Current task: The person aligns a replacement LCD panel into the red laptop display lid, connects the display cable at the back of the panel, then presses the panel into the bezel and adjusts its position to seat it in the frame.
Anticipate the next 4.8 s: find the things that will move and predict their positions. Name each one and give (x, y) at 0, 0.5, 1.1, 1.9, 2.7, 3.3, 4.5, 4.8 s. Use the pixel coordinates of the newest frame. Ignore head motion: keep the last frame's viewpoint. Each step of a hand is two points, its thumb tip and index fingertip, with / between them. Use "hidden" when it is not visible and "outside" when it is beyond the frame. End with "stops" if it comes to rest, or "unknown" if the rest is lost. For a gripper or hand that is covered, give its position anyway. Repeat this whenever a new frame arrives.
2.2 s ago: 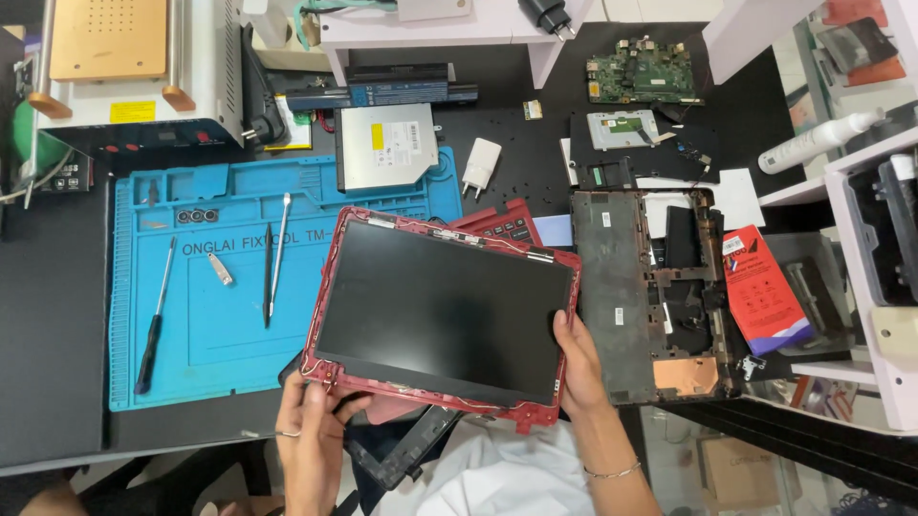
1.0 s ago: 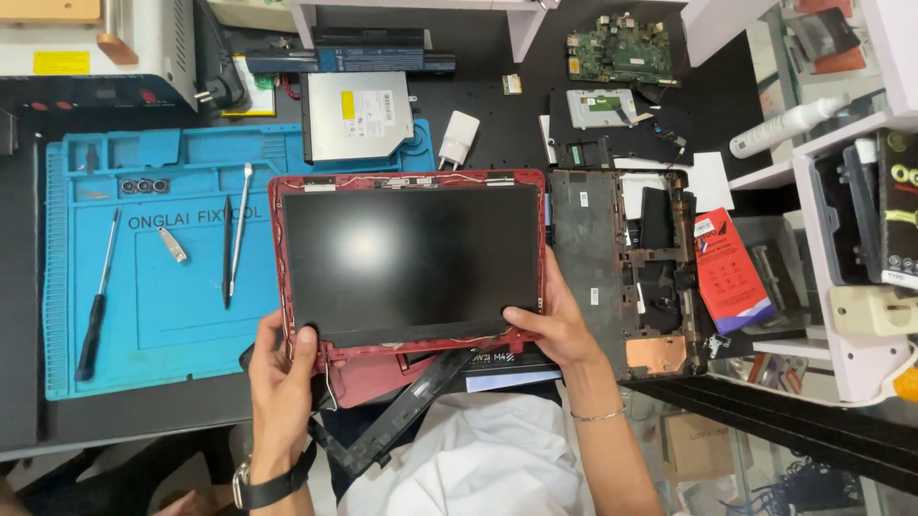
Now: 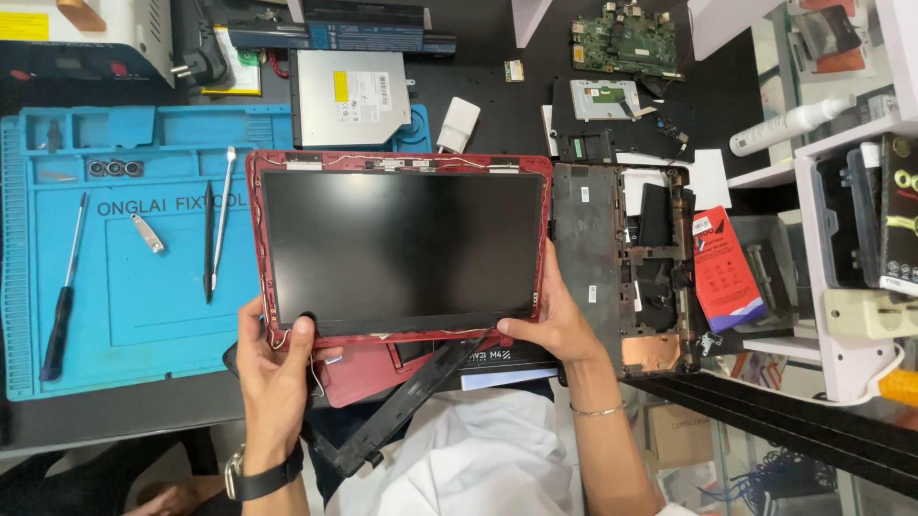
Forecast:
red laptop display lid with black LCD panel: (403, 247) (391, 246) stops
left hand: (306, 320)/(287, 296) (299, 321)/(275, 294) (294, 320)/(270, 296) (292, 324)/(270, 298) (295, 320)/(279, 305) (311, 321)/(267, 304) (370, 359)/(368, 329) (370, 355)/(367, 327)
right hand: (498, 328)/(524, 224) (513, 330)/(518, 241) (494, 324)/(512, 245) (489, 327)/(507, 245) (461, 339)/(462, 310) (452, 331)/(453, 321) (451, 328)/(451, 318) (448, 330)/(443, 317)

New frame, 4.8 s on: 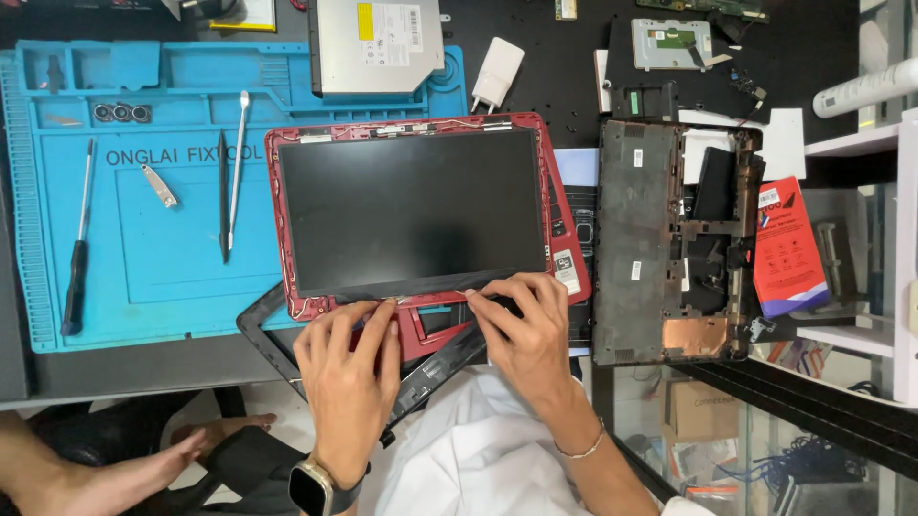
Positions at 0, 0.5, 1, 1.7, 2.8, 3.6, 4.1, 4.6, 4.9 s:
left hand: (391, 331)/(389, 301) (384, 336)/(379, 293) (382, 334)/(381, 301) (383, 344)/(381, 302) (429, 334)/(432, 288) (414, 320)/(409, 295) (412, 313)/(408, 297) (415, 322)/(412, 300) (415, 330)/(416, 300)
right hand: (476, 307)/(472, 294) (481, 310)/(465, 290) (485, 320)/(461, 293) (487, 319)/(461, 294) (485, 320)/(456, 291) (483, 319)/(464, 297) (482, 320)/(455, 299) (481, 317)/(455, 297) (477, 317)/(445, 297)

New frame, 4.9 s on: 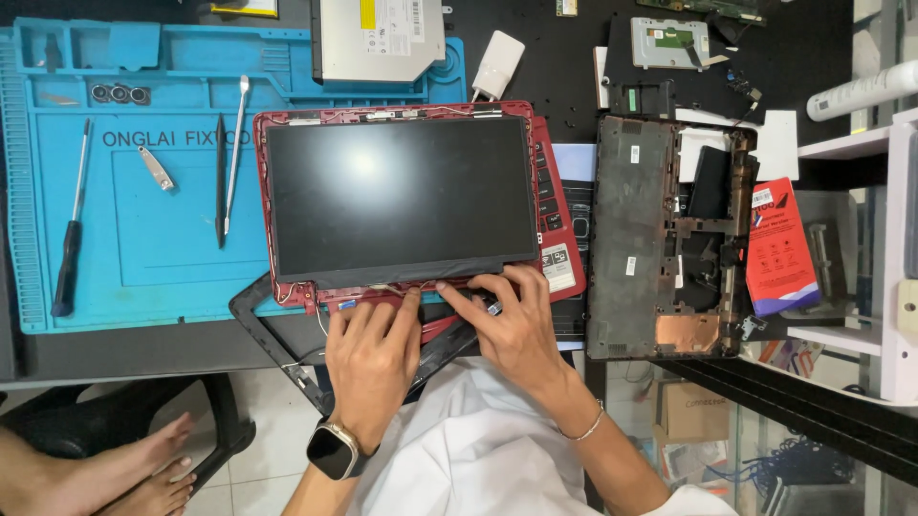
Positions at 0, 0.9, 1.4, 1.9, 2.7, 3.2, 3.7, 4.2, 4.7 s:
left hand: (413, 318)/(414, 287) (413, 318)/(416, 287) (405, 299)/(396, 290) (389, 312)/(388, 289) (384, 323)/(400, 288) (386, 317)/(406, 282) (387, 310)/(404, 280) (396, 305)/(403, 291) (409, 305)/(416, 279)
right hand: (475, 306)/(444, 285) (475, 333)/(438, 282) (467, 325)/(432, 283) (464, 328)/(431, 281) (461, 331)/(432, 283) (464, 334)/(441, 291) (470, 328)/(450, 283) stops

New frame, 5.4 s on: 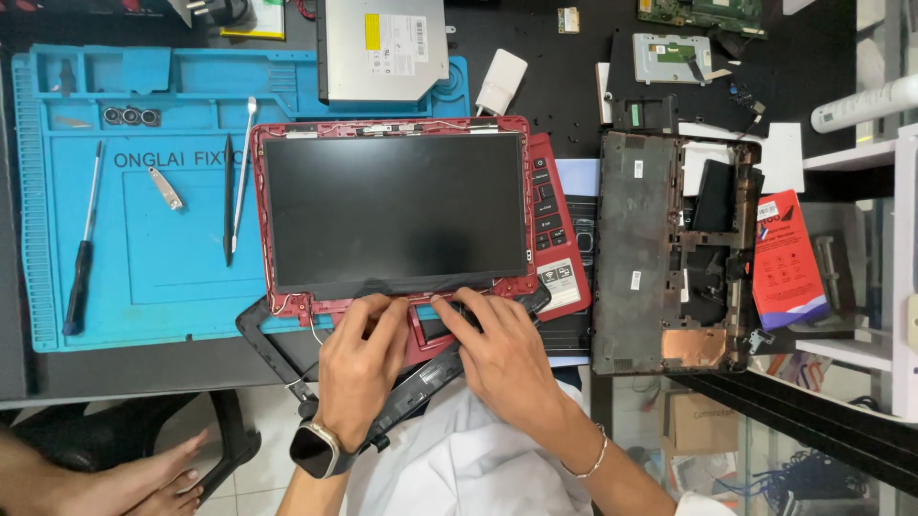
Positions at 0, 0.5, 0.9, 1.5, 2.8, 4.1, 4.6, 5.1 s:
left hand: (404, 321)/(403, 298) (399, 316)/(400, 297) (398, 305)/(383, 293) (387, 315)/(380, 301) (382, 303)/(378, 295) (386, 322)/(387, 298) (389, 333)/(393, 290) (376, 342)/(384, 298)
right hand: (466, 345)/(437, 297) (467, 342)/(425, 302) (466, 335)/(417, 292) (463, 338)/(416, 292) (461, 338)/(414, 291) (453, 336)/(406, 291) stops

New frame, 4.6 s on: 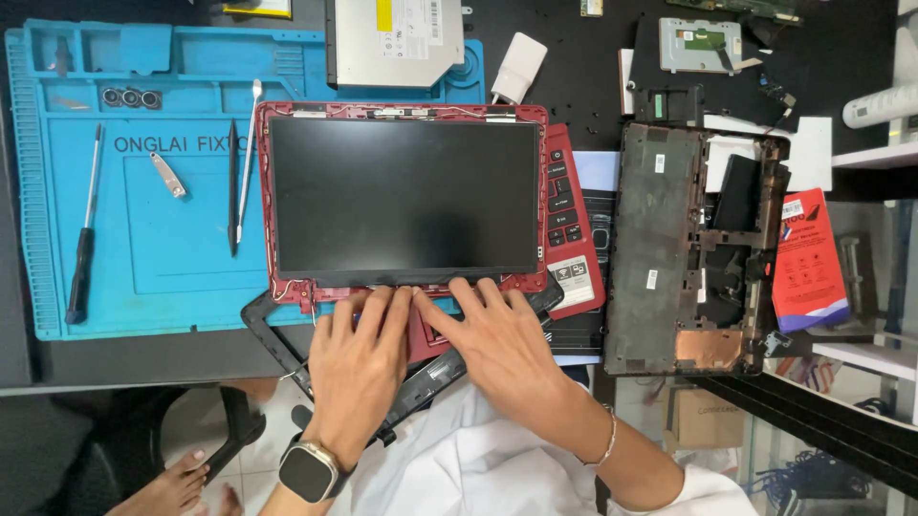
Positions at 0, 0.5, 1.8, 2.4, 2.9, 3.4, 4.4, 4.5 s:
red laptop display lid with black LCD panel: (406, 198) (402, 196) (398, 204) (396, 203) (397, 207) (398, 212) stops
left hand: (400, 328)/(405, 284) (387, 338)/(396, 293) (384, 351)/(387, 305) (389, 342)/(385, 304) (372, 332)/(376, 296) (370, 355)/(375, 304) (387, 354)/(377, 309) (389, 355)/(379, 310)
right hand: (470, 334)/(421, 284) (464, 331)/(416, 280) (460, 337)/(412, 289) (457, 335)/(411, 292) (464, 340)/(409, 292) (453, 331)/(397, 302) (549, 268)/(564, 231) (543, 261)/(563, 225)

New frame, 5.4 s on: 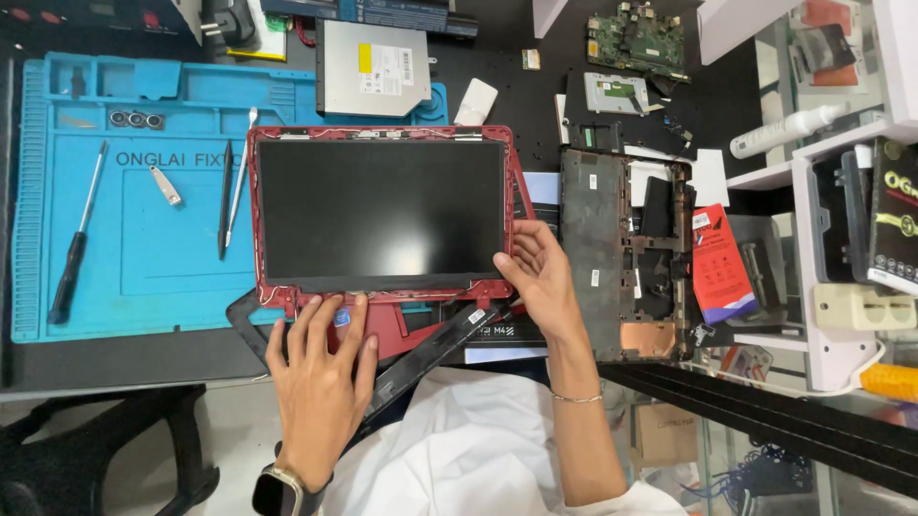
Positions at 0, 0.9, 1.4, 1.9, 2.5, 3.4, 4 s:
left hand: (370, 343)/(361, 301) (361, 328)/(363, 296) (354, 327)/(360, 296) (354, 328)/(361, 295) (356, 328)/(363, 295) (330, 334)/(330, 307) (265, 331)/(265, 320)
right hand: (497, 257)/(507, 228) (498, 258)/(507, 228) (461, 297)/(461, 284) (478, 285)/(476, 279) (474, 296)/(475, 276) (472, 307)/(471, 281) (462, 306)/(459, 297)

